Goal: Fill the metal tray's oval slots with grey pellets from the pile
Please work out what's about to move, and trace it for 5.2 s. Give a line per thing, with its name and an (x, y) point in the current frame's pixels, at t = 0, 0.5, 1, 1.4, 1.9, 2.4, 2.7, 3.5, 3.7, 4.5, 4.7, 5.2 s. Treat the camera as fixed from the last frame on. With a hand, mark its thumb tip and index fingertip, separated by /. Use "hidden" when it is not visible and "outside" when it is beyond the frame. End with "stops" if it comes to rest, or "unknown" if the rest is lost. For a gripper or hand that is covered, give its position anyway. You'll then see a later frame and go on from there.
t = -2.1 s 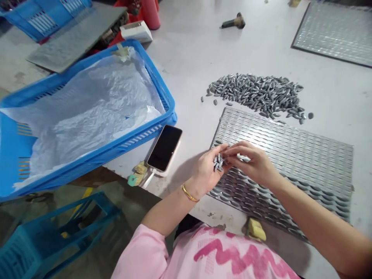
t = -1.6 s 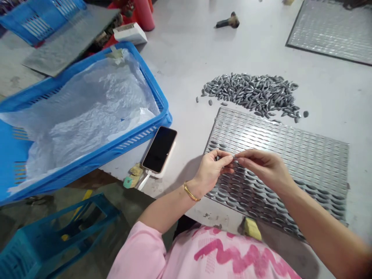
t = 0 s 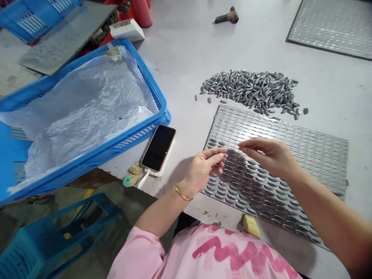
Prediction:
handful of grey pellets: (220, 162) hidden hidden hidden (210, 163) (207, 164) (207, 163) (204, 163) stops
grey oval pellet: hidden (239, 176) (244, 165) (239, 163) (229, 145) (229, 144) hidden hidden hidden hidden hidden hidden
left hand: (224, 156)/(226, 152) (242, 178)/(237, 177) (246, 173)/(246, 168) (245, 165)/(241, 171) (214, 151)/(213, 151) (212, 153)/(210, 152) (211, 153)/(210, 152) (209, 153)/(208, 152) stops
right hand: (243, 150)/(239, 149) (244, 182)/(240, 179) (249, 175)/(240, 171) (248, 172)/(238, 163) (235, 147)/(231, 148) (233, 146)/(231, 147) (232, 146)/(231, 147) (233, 145)/(233, 147) stops

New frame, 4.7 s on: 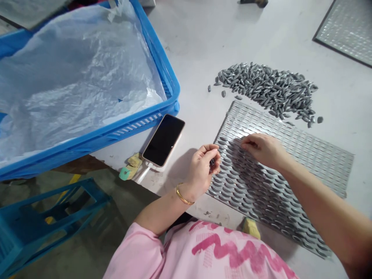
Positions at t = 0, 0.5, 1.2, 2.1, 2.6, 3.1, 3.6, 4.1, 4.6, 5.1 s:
handful of grey pellets: (212, 162) (214, 163) (233, 171) (243, 173) (239, 170) (224, 169) (224, 170) (234, 176) (244, 185) (229, 173)
grey oval pellet: hidden hidden hidden (266, 169) (264, 161) (248, 154) (250, 151) hidden hidden hidden
grey oval pellet: hidden hidden hidden hidden hidden hidden hidden hidden (264, 167) (251, 151)
left hand: (220, 152)/(217, 150) (220, 153)/(218, 151) (237, 155)/(240, 156) (269, 175)/(261, 171) (249, 157)/(247, 154) (233, 158)/(230, 151) (233, 159)/(231, 153) (243, 162)/(245, 159) (260, 168)/(259, 164) (233, 163)/(237, 155)
right hand: (244, 145)/(244, 148) (243, 146)/(244, 148) (250, 172)/(243, 165) (265, 175)/(263, 165) (268, 168)/(263, 166) (253, 157)/(249, 157) (254, 156)/(250, 158) (256, 157)/(251, 156) (272, 172)/(271, 169) (257, 153)/(253, 154)

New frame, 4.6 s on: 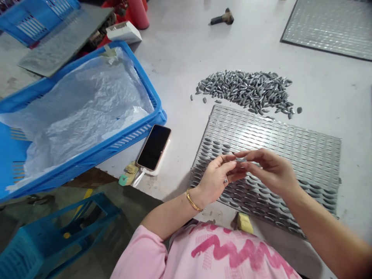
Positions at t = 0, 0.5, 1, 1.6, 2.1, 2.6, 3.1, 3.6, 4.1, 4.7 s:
handful of grey pellets: (225, 180) (210, 170) (209, 170) (224, 174) (223, 173) (223, 171) (224, 172) (233, 170) (232, 170) (230, 171)
grey oval pellet: (239, 160) (234, 148) (234, 147) hidden hidden hidden hidden hidden hidden hidden
grey oval pellet: hidden hidden hidden hidden (255, 176) (245, 155) (246, 154) hidden hidden hidden
grey oval pellet: hidden hidden hidden hidden hidden hidden hidden hidden (253, 166) (245, 151)
left hand: (236, 163)/(236, 159) (212, 161)/(216, 153) (210, 159)/(214, 156) (220, 153)/(233, 155) (258, 178)/(252, 178) (223, 161)/(225, 158) (225, 163)/(228, 160) (232, 156)/(239, 157) (255, 167)/(249, 168) (236, 164)/(234, 158)
right hand: (245, 164)/(245, 162) (239, 150)/(237, 151) (239, 151)/(237, 152) (236, 167)/(226, 161) (259, 183)/(256, 179) (252, 158)/(246, 158) (250, 158)/(248, 160) (252, 160)/(244, 154) (261, 172)/(255, 170) (252, 154)/(246, 154)

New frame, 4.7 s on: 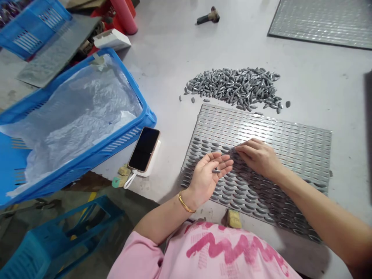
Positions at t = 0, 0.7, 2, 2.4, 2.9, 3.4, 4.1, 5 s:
handful of grey pellets: (216, 170) (218, 171) hidden hidden (227, 171) (228, 170) hidden hidden
grey oval pellet: hidden hidden hidden (258, 172) (243, 156) (244, 155) hidden hidden
grey oval pellet: hidden hidden hidden hidden hidden hidden (256, 170) (245, 152)
left hand: (221, 162)/(219, 156) (223, 160)/(223, 158) (266, 182)/(267, 188) (263, 175)/(254, 175) (232, 161)/(231, 160) (229, 154)/(233, 157) (259, 170)/(255, 172) (245, 163)/(242, 166)
right hand: (239, 151)/(234, 152) (239, 153)/(238, 154) (265, 200)/(255, 196) (264, 179)/(255, 176) (250, 160)/(243, 158) (251, 161)/(244, 158) (260, 175)/(257, 172) (252, 154)/(247, 156)

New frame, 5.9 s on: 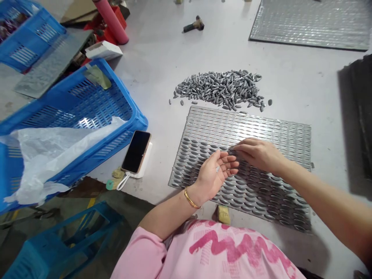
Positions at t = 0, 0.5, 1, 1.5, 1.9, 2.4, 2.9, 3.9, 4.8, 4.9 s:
handful of grey pellets: hidden hidden hidden hidden hidden hidden (252, 94) (256, 87) (254, 88) (251, 95)
grey oval pellet: hidden (234, 166) (242, 155) (243, 155) (241, 155) hidden hidden hidden hidden hidden
left hand: (219, 151)/(227, 156) (231, 151)/(235, 153) (226, 157)/(226, 157) (225, 158)/(225, 157) (223, 157)/(223, 156) (222, 158)/(222, 156) (214, 151)/(214, 151) (216, 147)/(215, 147) (252, 80)/(258, 82) (253, 84)/(258, 86)
right hand: (239, 151)/(234, 152) (240, 170)/(235, 169) (247, 158)/(242, 159) (245, 157)/(245, 160) (246, 156)/(243, 159) (249, 152)/(244, 153) (241, 111)/(250, 87) (246, 89)/(249, 86) (260, 72)/(254, 80) (253, 82)/(247, 88)

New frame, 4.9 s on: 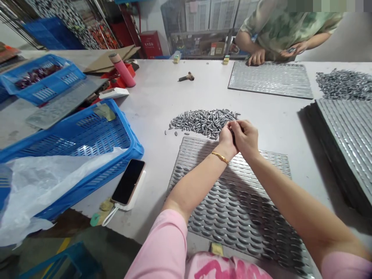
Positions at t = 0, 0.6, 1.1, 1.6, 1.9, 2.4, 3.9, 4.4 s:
handful of grey pellets: (232, 132) (216, 188) (226, 213) (225, 213) (225, 211) (225, 208) (235, 216) (232, 210)
grey oval pellet: hidden (253, 184) (238, 181) (234, 181) (233, 181) hidden hidden hidden
left hand: (234, 123)/(237, 125) (219, 172)/(223, 181) (229, 201)/(235, 203) (228, 198)/(234, 204) (227, 198)/(236, 201) (228, 197)/(236, 195) (244, 206)/(241, 203) (236, 200)/(240, 199)
right hand: (232, 124)/(229, 127) (253, 182)/(256, 183) (240, 183)/(239, 183) (238, 183)/(235, 184) (239, 186)/(234, 185) (239, 187)/(230, 182) (248, 191)/(243, 191) (248, 191)/(247, 195)

